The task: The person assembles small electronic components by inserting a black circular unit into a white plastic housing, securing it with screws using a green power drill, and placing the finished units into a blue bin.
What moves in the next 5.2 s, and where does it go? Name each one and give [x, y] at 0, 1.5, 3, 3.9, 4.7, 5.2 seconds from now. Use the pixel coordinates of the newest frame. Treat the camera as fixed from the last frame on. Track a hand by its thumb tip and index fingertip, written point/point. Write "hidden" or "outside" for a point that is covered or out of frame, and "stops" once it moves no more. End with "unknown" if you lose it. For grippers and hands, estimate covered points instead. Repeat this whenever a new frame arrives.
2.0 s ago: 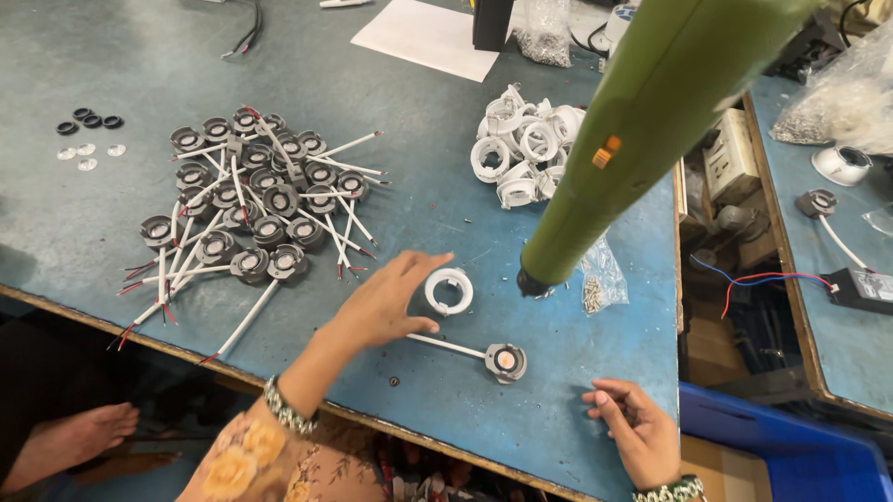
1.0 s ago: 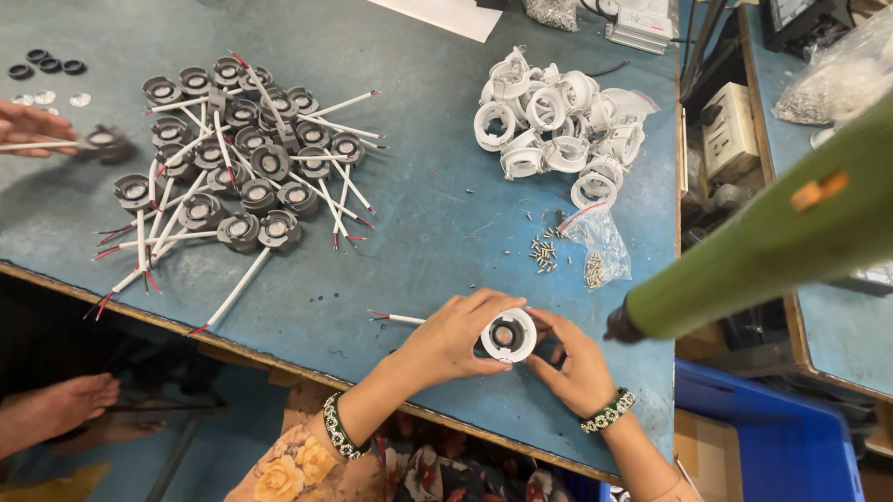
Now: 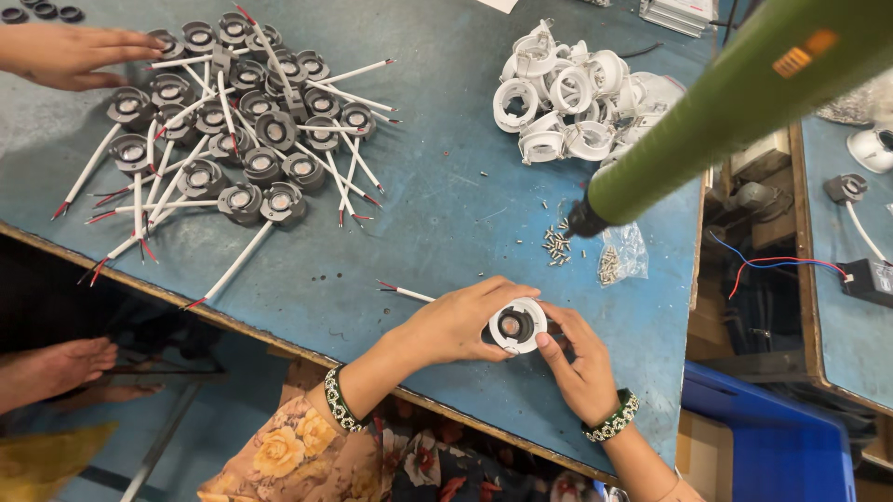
white plastic ring housing: [518, 325] [528, 322] [501, 326] [498, 338] [491, 337] [503, 338]
dark round module with white cable: [513, 328] [524, 322] [499, 349] [492, 356] [482, 361] [494, 362]
left hand: [509, 356]/[533, 296] [529, 265]/[546, 267] [501, 352]/[492, 310] [501, 371]/[504, 320] [499, 386]/[501, 321] [503, 385]/[510, 309]
right hand: [539, 336]/[537, 307] [554, 298]/[535, 284] [506, 364]/[519, 308] [499, 374]/[513, 323] [565, 267]/[563, 257] [543, 323]/[539, 319]

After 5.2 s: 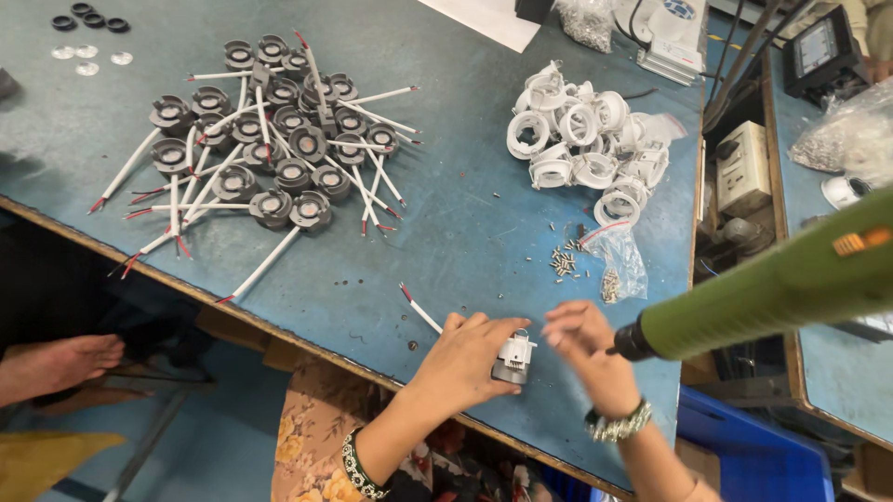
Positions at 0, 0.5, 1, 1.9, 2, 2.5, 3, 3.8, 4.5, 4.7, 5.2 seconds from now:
green electric screwdriver: [781, 286] [781, 286] [781, 286] [696, 361] [698, 367] [686, 364] [634, 333] [639, 328] outside stops
white plastic ring housing: [516, 350] [515, 349] [513, 344] [520, 345] [522, 345] [524, 344] [524, 339] [515, 343] [583, 348] [528, 368] [520, 373]
dark round module with white cable: [511, 372] [507, 370] [505, 364] [512, 361] [512, 361] [515, 361] [515, 357] [508, 360] [581, 380] [525, 392] [515, 395]
left hand: [516, 396]/[524, 323] [517, 397]/[525, 317] [518, 391]/[521, 328] [518, 371]/[524, 337] [517, 373]/[524, 336] [520, 370]/[523, 333] [518, 365]/[525, 332] [521, 377]/[525, 330] [589, 395]/[568, 318] [520, 408]/[522, 341] [522, 423]/[537, 350]
right hand: [552, 338]/[548, 334] [524, 363]/[521, 357] [522, 350]/[529, 326] [798, 414]/[709, 334] [796, 420]/[712, 343] [777, 396]/[712, 343] [686, 346]/[668, 332] [736, 395]/[628, 313] [584, 401]/[609, 342] [525, 410]/[549, 350] [579, 348]/[580, 314]

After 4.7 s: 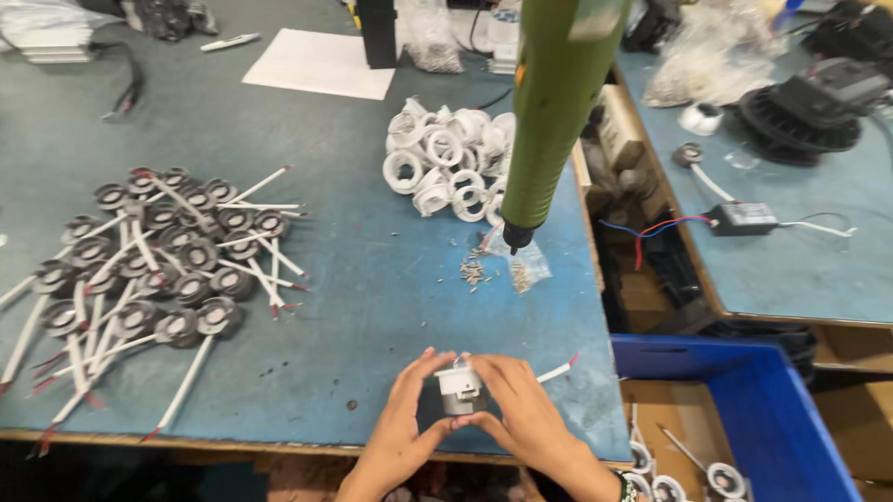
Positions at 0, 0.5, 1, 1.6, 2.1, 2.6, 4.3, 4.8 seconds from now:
green electric screwdriver: [558, 98] [558, 98] [558, 98] [558, 98] [558, 98] [505, 165] [538, 349] [522, 365]
left hand: [459, 421]/[443, 356] [467, 434]/[459, 359] [466, 424]/[460, 368] [470, 421]/[459, 372] [471, 422]/[461, 371] [475, 414]/[466, 364] [476, 397]/[471, 359] [471, 398]/[466, 356]
right hand: [469, 419]/[471, 355] [500, 343]/[491, 311] [501, 281]/[505, 276] [476, 392]/[474, 388] [503, 337]/[509, 285] [554, 116]/[554, 109] [675, 338]/[659, 340] unknown

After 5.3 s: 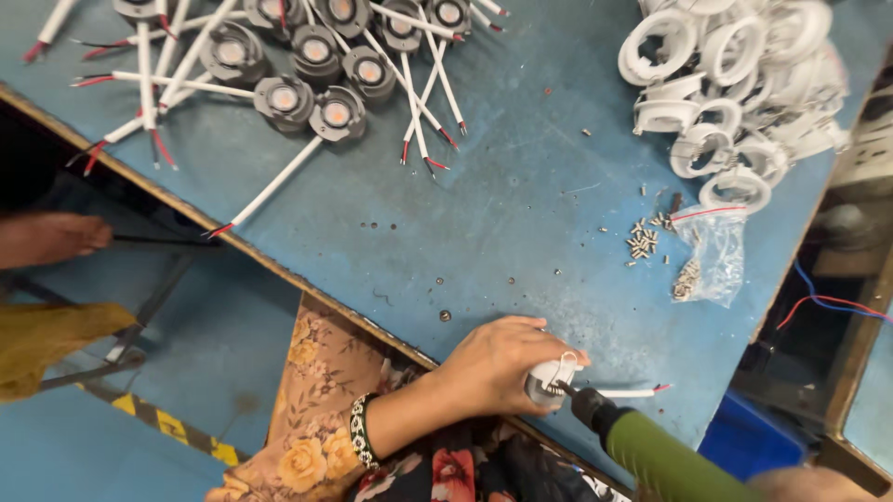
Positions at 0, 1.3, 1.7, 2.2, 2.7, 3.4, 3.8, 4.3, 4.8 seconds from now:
green electric screwdriver: [663, 460] outside stops
white plastic ring housing: [557, 374] [575, 411] [574, 420] [733, 501] [657, 474] hidden hidden hidden hidden
dark round module with white cable: [543, 390] [572, 413] [570, 417] [729, 501] [656, 475] hidden hidden hidden hidden
left hand: [557, 402]/[582, 360] [553, 459]/[571, 431] [521, 393]/[532, 365] [597, 463]/[612, 435] outside/[691, 483] outside/[688, 484] outside outside outside
right hand: outside [580, 432]/[574, 393] [598, 433]/[588, 399] outside [663, 489]/[671, 473] [641, 468]/[648, 457] [669, 465]/[676, 461] [747, 462]/[742, 457] [655, 387]/[645, 370]

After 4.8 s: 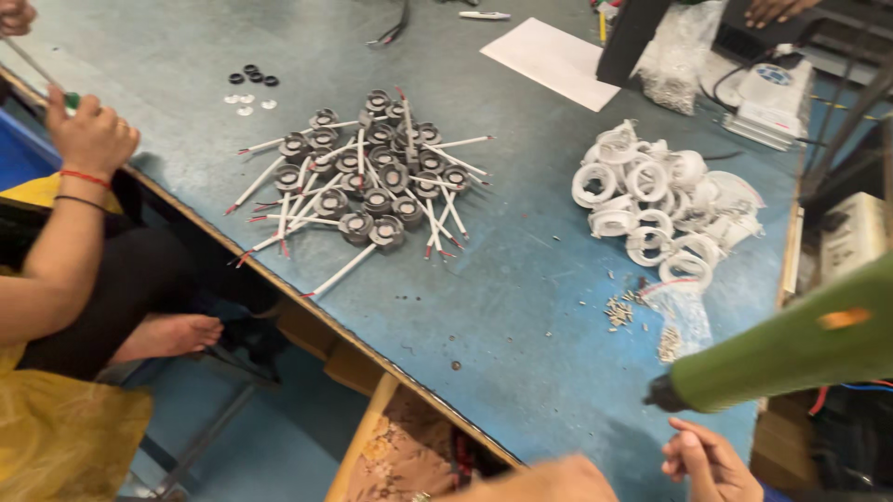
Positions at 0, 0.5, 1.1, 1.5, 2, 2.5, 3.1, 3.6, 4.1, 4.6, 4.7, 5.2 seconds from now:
dark round module with white cable: [386, 233] [392, 223] [525, 377] [532, 389] [532, 377] [540, 381] [534, 389] [528, 386] [536, 383] stops
white plastic ring housing: [685, 273] [685, 273] [700, 261] [709, 252] [721, 242] [630, 374] [538, 370] [525, 385] [539, 379] [544, 381] stops
left hand: outside/[590, 500] [401, 238]/[394, 224] [518, 398]/[518, 379] [521, 401]/[517, 378] [521, 388]/[517, 376] [524, 388]/[526, 370] [518, 396]/[514, 334] [534, 424]/[530, 342] [547, 418]/[550, 343] [543, 413]/[554, 347] stops
right hand: [688, 442]/[677, 427] [631, 424]/[629, 410] [609, 415]/[605, 404] [698, 323]/[703, 316] [736, 250]/[738, 255] [644, 376]/[638, 373] [533, 352]/[522, 343] [563, 387]/[562, 344] [555, 426]/[578, 368] [560, 415]/[571, 369] [559, 405]/[566, 368] [561, 395]/[564, 365]

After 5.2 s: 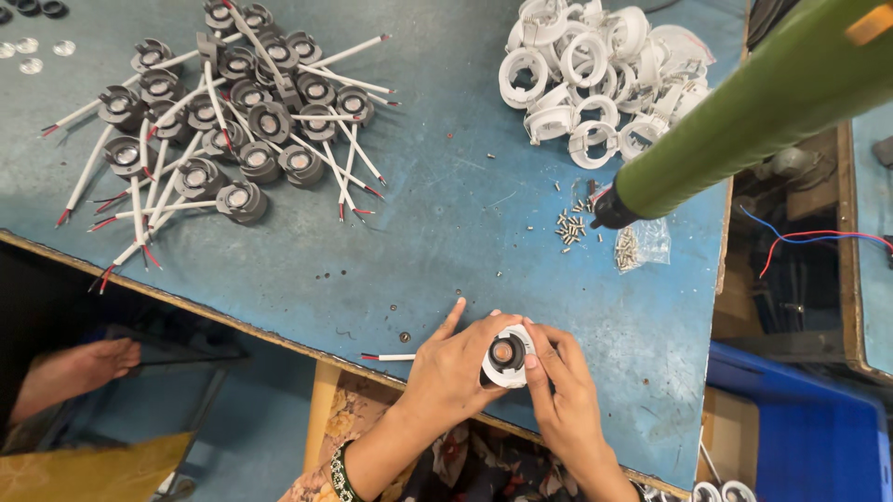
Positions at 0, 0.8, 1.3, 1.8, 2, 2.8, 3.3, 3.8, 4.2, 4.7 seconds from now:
dark round module with white cable: [504, 354] [515, 357] [515, 350] [510, 346] [510, 346] [513, 342] [512, 374] stops
white plastic ring housing: [509, 356] [518, 357] [518, 351] [511, 348] [513, 349] [517, 340] [509, 345] stops
left hand: [519, 381]/[512, 318] [506, 296]/[531, 285] [501, 297]/[528, 301] [494, 296]/[521, 293] [499, 293]/[521, 294] [487, 291]/[486, 263] [496, 379]/[483, 310] [492, 397]/[493, 326] [483, 382]/[490, 329] [483, 377]/[489, 330]
right hand: [528, 359]/[525, 324] [537, 357]/[531, 323] [534, 349]/[528, 322] [535, 342]/[523, 315] [534, 342]/[521, 315] [542, 351]/[536, 314] [501, 400]/[526, 327] [502, 391]/[520, 333] stops

